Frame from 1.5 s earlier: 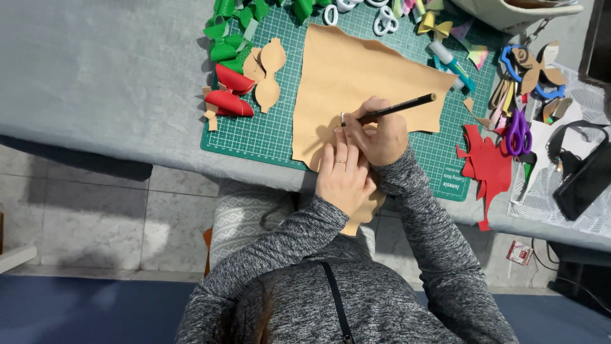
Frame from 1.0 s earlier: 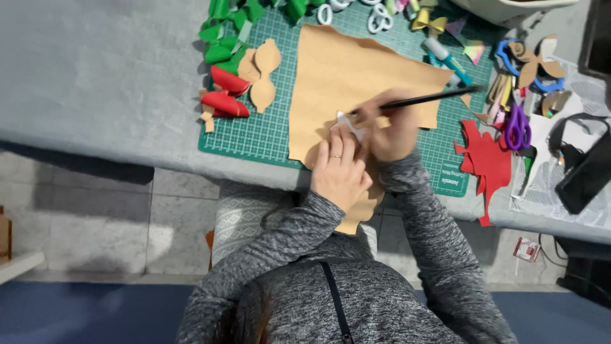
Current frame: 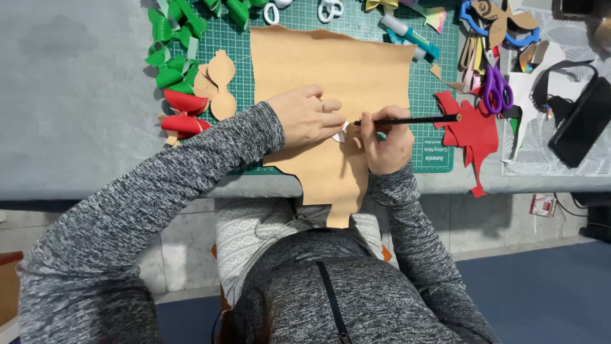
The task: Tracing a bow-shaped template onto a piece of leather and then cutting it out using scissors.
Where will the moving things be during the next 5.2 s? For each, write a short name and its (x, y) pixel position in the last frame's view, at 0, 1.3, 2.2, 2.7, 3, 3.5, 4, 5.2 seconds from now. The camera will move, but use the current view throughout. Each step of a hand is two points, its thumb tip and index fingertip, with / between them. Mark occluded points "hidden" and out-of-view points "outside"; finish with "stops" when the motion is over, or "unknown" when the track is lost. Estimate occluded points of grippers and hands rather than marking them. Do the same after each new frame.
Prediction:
black pencil: (406, 120) (399, 130) (371, 138) (361, 141) (358, 140) (347, 142) (463, 160) (389, 253)
white bow template: (341, 133) (341, 133) (341, 133) (341, 133) (341, 133) (341, 133) (341, 133) (329, 227)
left hand: (325, 133)/(327, 126) (325, 124)/(335, 132) (305, 130)/(335, 135) (310, 125)/(340, 127) (313, 124)/(343, 125) (323, 112)/(347, 111) (314, 135)/(331, 121) (318, 229)/(315, 220)
right hand: (365, 115)/(380, 114) (358, 127)/(373, 125) (334, 136)/(347, 132) (325, 137)/(338, 129) (323, 137)/(334, 131) (314, 140)/(319, 131) (410, 144)/(428, 140) (345, 232)/(341, 218)

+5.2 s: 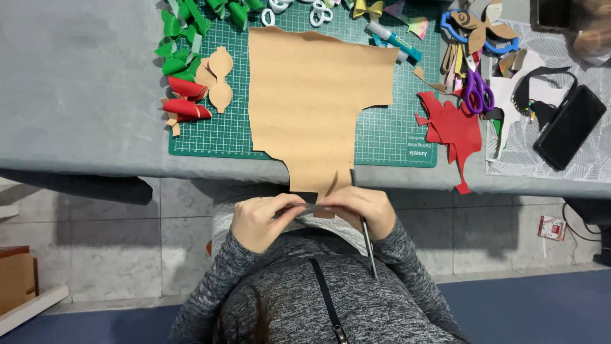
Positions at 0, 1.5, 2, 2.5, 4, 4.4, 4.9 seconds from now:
black pencil: (364, 225) (569, 54) (497, 93) stops
white bow template: (310, 206) (476, 46) stops
purple-handled scissors: (475, 78) (475, 78) (483, 81) (489, 88) (360, 197) (373, 191) (388, 173)
right hand: (328, 214)/(324, 199) (535, 59)/(545, 63) (493, 88)/(506, 81) (492, 106)/(509, 82) (333, 213)/(346, 210) (343, 206)/(356, 203) (350, 185)/(366, 178)

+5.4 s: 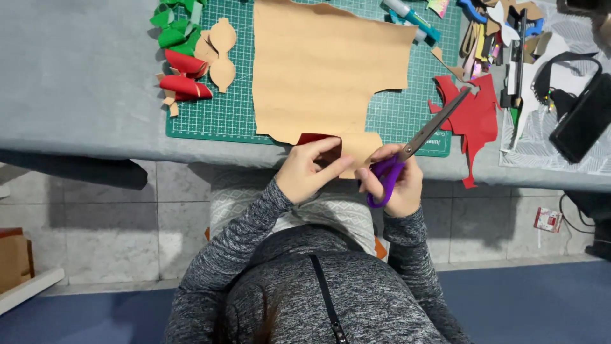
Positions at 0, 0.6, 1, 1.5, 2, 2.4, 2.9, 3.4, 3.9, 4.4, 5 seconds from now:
tan leather sheet: (325, 81) (319, 80) (318, 85) (321, 88) (318, 88) (316, 88) (316, 89) (310, 79) stops
purple-handled scissors: (403, 156) (412, 147) (459, 131) (381, 189) (386, 179) (385, 176) (382, 175) (410, 206) (390, 165) (384, 166) (421, 153)
small tan leather offcut: hidden hidden hidden hidden hidden (421, 136) (414, 134) hidden hidden hidden (321, 195)
left hand: (346, 164)/(342, 145) (358, 142)/(369, 153) (390, 143)/(395, 143) (409, 136)/(412, 131) (403, 139)/(412, 146) (402, 136)/(413, 140) (396, 133)/(407, 133) (361, 147)/(366, 150) (352, 134)/(351, 133) (345, 127)/(346, 127) (355, 155)/(358, 150)
right hand: (360, 171)/(377, 158) (374, 165)/(391, 150) (415, 139)/(437, 127) (359, 209)/(359, 181) (365, 198)/(367, 163) (365, 194)/(360, 175) (362, 189)/(356, 177) (379, 225)/(384, 217) (374, 182)/(375, 177) (365, 184)/(369, 170) (376, 155)/(396, 157)

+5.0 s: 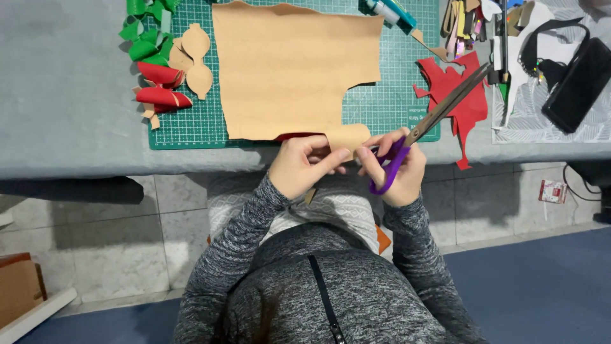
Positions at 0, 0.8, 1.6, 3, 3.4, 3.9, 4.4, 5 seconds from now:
tan leather sheet: (291, 75) (290, 71) (291, 74) (309, 89) stops
purple-handled scissors: (409, 141) (358, 188) (359, 189) (378, 192) (376, 186) (379, 188) (378, 185) (374, 181)
left hand: (342, 151)/(345, 146) (345, 146)/(341, 147) (350, 152)/(347, 154) (370, 160)/(362, 141) (372, 158)/(367, 159) (370, 157)/(364, 152) (368, 158)/(363, 142) (367, 156)/(364, 156)
right hand: (364, 149)/(384, 149) (343, 217)/(348, 208) (342, 217)/(349, 207) (356, 223)/(362, 212) (360, 215)/(352, 204) (368, 221)/(356, 202) (363, 218)/(362, 205) (357, 214)/(348, 201)

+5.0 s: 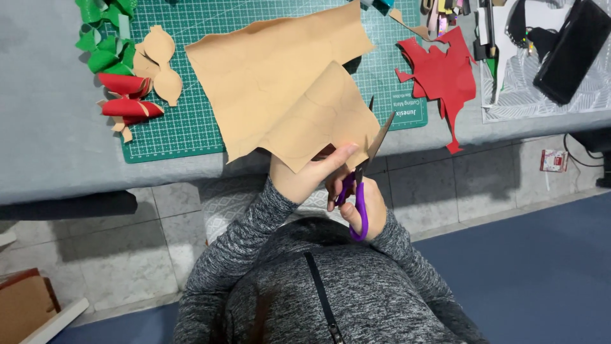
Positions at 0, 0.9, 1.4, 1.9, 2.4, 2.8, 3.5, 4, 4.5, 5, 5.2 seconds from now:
tan leather sheet: (286, 88) (284, 91) (283, 91) (282, 91) (283, 92) (282, 94) (282, 98) (282, 100) stops
purple-handled scissors: (361, 175) (360, 176) (361, 178) (363, 177) (362, 180) (364, 178) (365, 182) (365, 184) (367, 182) stops
left hand: (351, 150)/(348, 150) (347, 153)/(349, 158) (347, 156)/(344, 147) (345, 157)/(346, 153) (345, 158)/(341, 145) (345, 157)/(343, 147) (344, 160)/(340, 145) (341, 158)/(335, 138) (341, 162)/(335, 135) (340, 163)/(333, 136) (337, 161)/(331, 139)
right hand: (344, 210)/(338, 196) (347, 213)/(339, 198) (347, 214)/(342, 201) (350, 216)/(344, 200) (348, 216)/(348, 207) (350, 218)/(346, 202) (351, 220)/(354, 210) (350, 224)/(358, 210) (356, 223)/(363, 205) (357, 226)/(371, 209) (361, 224)/(370, 207)

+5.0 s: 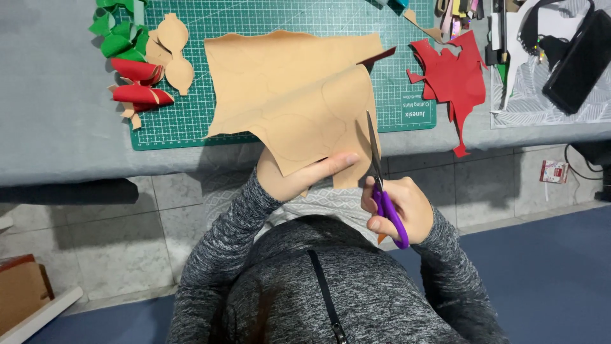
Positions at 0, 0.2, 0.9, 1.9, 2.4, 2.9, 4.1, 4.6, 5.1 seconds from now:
purple-handled scissors: (379, 183) (377, 181) (380, 182) (381, 175) (381, 172) (382, 171) (362, 167) (364, 160) (363, 157)
left hand: (350, 161)/(344, 134) (347, 159)/(342, 137) (341, 162)/(338, 140) (342, 173)/(335, 127) (340, 172)/(333, 133) (334, 172)/(333, 137) (327, 153)/(318, 128) (330, 156)/(321, 131) (331, 156)/(321, 135)
right hand: (364, 226)/(378, 209) (369, 223)/(377, 207) (375, 228)/(390, 206) (383, 221)/(388, 192) (385, 219)/(400, 192) (385, 217)/(402, 191) (336, 201)/(336, 199) (335, 201)/(335, 185) (333, 198)/(335, 185)

